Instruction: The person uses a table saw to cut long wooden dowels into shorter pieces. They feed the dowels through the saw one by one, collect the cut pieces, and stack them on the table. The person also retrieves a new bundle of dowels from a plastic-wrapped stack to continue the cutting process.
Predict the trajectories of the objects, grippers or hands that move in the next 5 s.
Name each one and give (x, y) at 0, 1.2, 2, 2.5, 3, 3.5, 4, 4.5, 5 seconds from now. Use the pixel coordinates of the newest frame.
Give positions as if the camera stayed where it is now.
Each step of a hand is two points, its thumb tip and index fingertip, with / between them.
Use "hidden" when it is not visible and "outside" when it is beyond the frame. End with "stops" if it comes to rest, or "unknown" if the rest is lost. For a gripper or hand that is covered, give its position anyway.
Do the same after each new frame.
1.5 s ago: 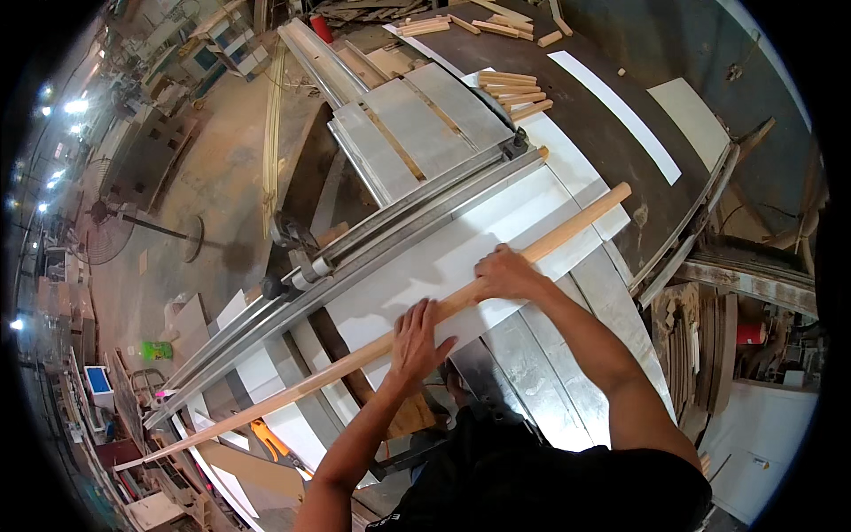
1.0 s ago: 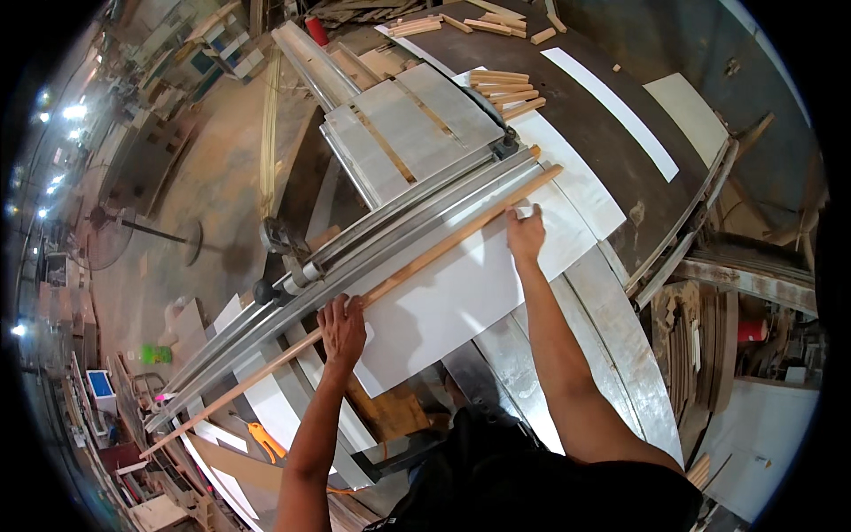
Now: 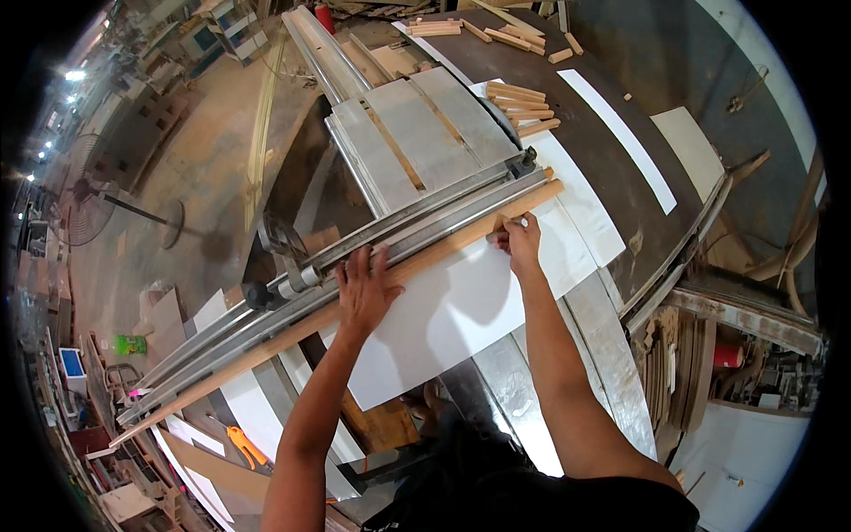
long wooden dowel: (352, 302) (347, 302) (368, 316) (353, 299) (354, 296) (361, 288) stops
left hand: (397, 283)/(382, 247) (378, 306)/(376, 281) (411, 307)/(394, 292) (394, 279)/(385, 243) (406, 274)/(382, 241) (408, 268)/(383, 237) (404, 269)/(372, 239) stops
right hand: (505, 216)/(515, 212) (529, 196)/(552, 185) (543, 228)/(554, 226) (502, 207)/(512, 210) (508, 206)/(509, 209) (511, 201)/(514, 205) (505, 198)/(506, 201) stops

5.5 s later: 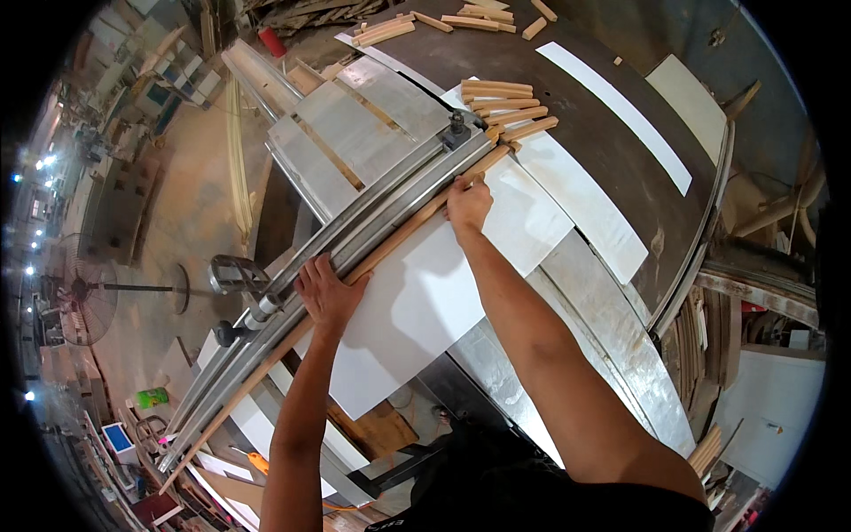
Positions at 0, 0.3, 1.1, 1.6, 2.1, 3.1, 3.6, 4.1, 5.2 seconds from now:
long wooden dowel: (324, 303) (324, 305) (326, 309) (339, 341) (253, 416) (183, 464) hidden hidden (476, 297)
left hand: (366, 277)/(327, 255) (363, 273)/(326, 254) (374, 272)/(336, 251) (365, 337)/(324, 323) (280, 411)/(277, 424) (150, 497)/(171, 505) unknown
right hand: (458, 179)/(462, 184) (456, 178)/(461, 183) (469, 177)/(473, 184) (484, 208)/(531, 197) (536, 210)/(541, 221) (599, 105)/(590, 103) unknown

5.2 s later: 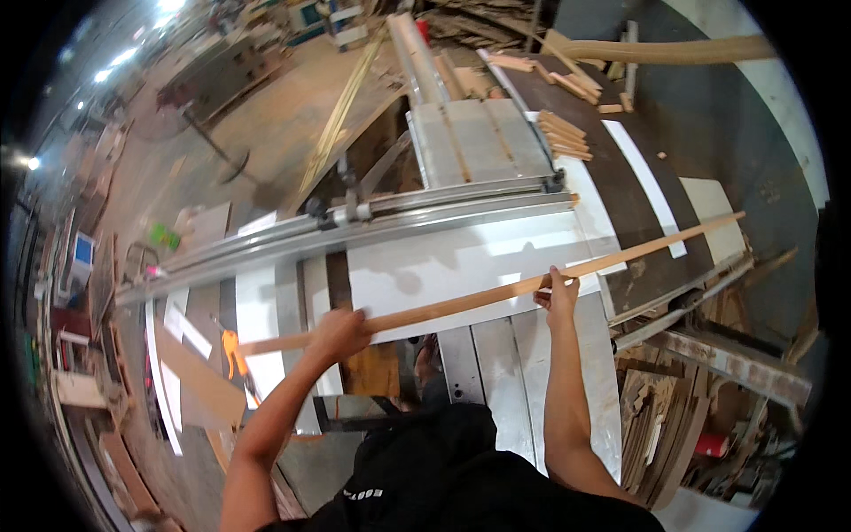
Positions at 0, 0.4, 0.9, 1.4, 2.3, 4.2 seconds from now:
long wooden dowel: (512, 290) (586, 247) (603, 212) (601, 207) (578, 215) (570, 215)
metal flip stop: (350, 189) (350, 189) (345, 178) (346, 245) stops
left hand: (368, 336)/(357, 328) (473, 268)/(475, 238) (356, 178)/(337, 168) (370, 288)/(339, 273) (474, 266)/(478, 238) (478, 241)/(464, 203)
right hand: (552, 266)/(564, 274) (520, 252)/(539, 260) (528, 223)/(561, 225) (525, 221)/(559, 222) (601, 221)/(604, 211) (598, 220)/(601, 209)

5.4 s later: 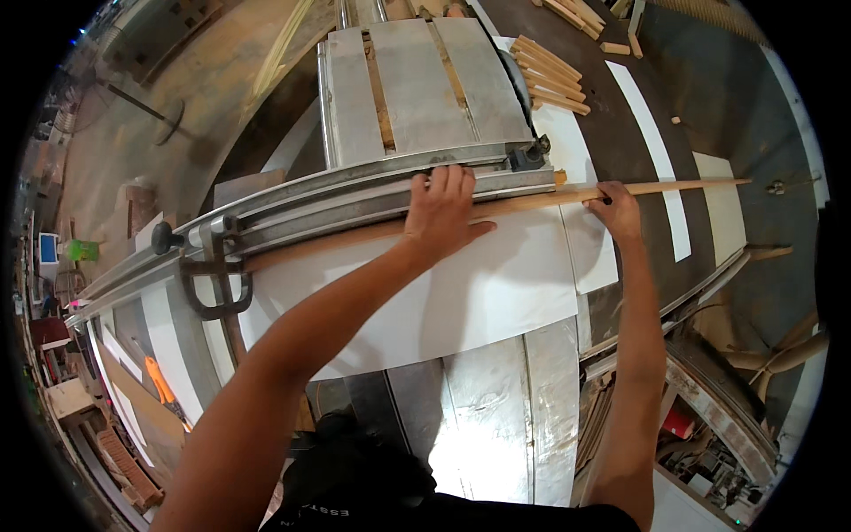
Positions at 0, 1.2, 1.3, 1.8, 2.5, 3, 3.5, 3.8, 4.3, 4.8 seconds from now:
long wooden dowel: (578, 194) (581, 191) (581, 192) (579, 191) (576, 189) (575, 185) (574, 187) (659, 197) (654, 208) (653, 229)
left hand: (479, 225)/(457, 177) (482, 219)/(467, 167) (481, 219)/(465, 165) (481, 217)/(464, 164) (482, 214)/(464, 164) (481, 213)/(461, 159) (476, 209)/(458, 158) (476, 206)/(458, 159) (477, 210)/(464, 163) (405, 251)/(408, 221)
right hand: (589, 204)/(600, 185) (617, 194)/(622, 178) (617, 193)/(621, 177) (618, 192)/(620, 176) (620, 190)/(620, 175) (617, 189)/(617, 172) (614, 193)/(617, 175) (620, 222)/(629, 199) (618, 252)/(623, 225) (611, 286)/(615, 258)

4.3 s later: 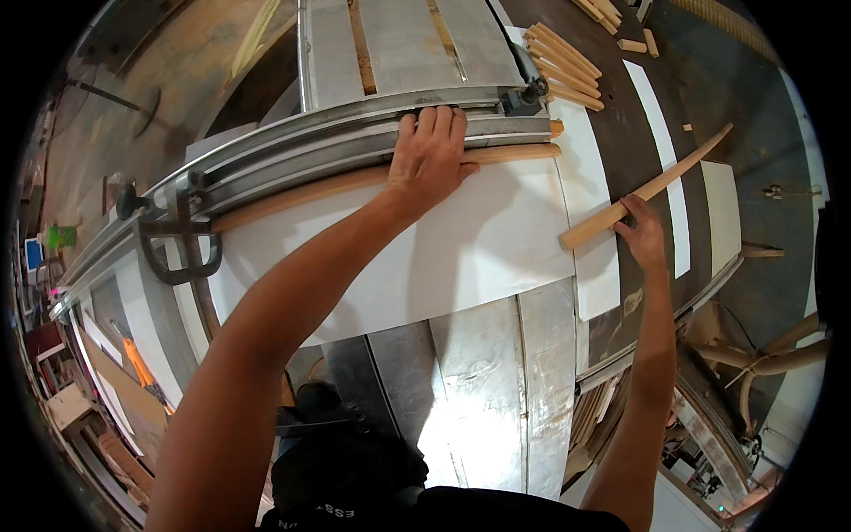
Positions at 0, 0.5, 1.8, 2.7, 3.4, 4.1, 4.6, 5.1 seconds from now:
long wooden dowel: (658, 184) (659, 206) (621, 408) outside (537, 187) (531, 165) (501, 165) (527, 161)
short cut wooden dowel: (383, 173) (389, 178) (426, 365) stops
sliding saw table with metal fence: (273, 161) (249, 178) (249, 178) (249, 178) (249, 178) (249, 178) (249, 178) (271, 167)
left hand: (470, 168)/(458, 116) (387, 212)/(392, 178) outside unknown
right hand: (616, 225)/(624, 197) (609, 261)/(615, 231) (609, 327)/(634, 284) (685, 416)/(735, 357) (371, 249)/(384, 219) (610, 169)/(617, 152) stops

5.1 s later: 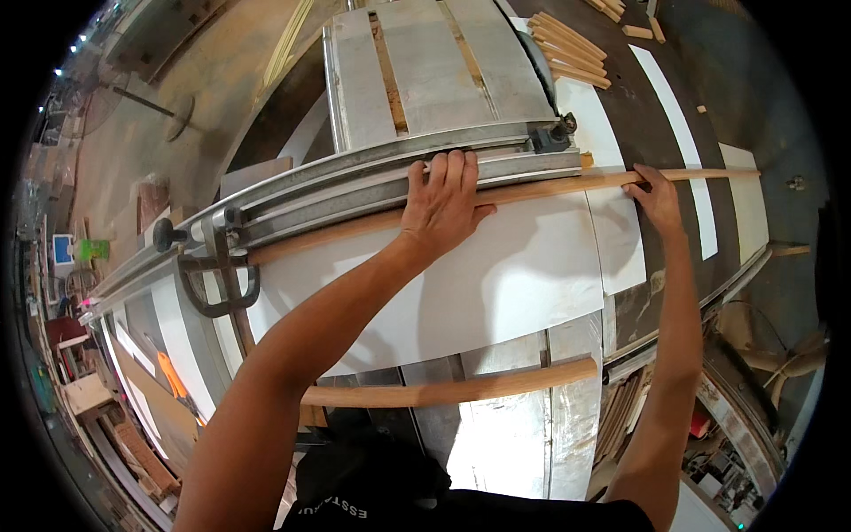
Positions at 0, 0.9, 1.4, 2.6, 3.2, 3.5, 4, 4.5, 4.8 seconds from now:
long wooden dowel: (552, 188) (552, 184) (561, 187) (565, 180) (692, 209) (678, 235) (674, 326) (626, 403) (537, 523)
short cut wooden dowel: hidden hidden hidden hidden (417, 209) (420, 212) (439, 262) (424, 379) (331, 508)
sliding saw table with metal fence: (303, 203) (309, 205) (312, 204) (311, 207) (300, 223) (242, 249) (227, 287) stops
left hand: (491, 210)/(470, 154) (484, 209)/(463, 152) (482, 209)/(462, 153) (480, 206)/(462, 152) (489, 207)/(470, 151) (480, 204)/(470, 160) (438, 279)/(452, 258) (435, 375)/(439, 353) (347, 518)/(388, 523)

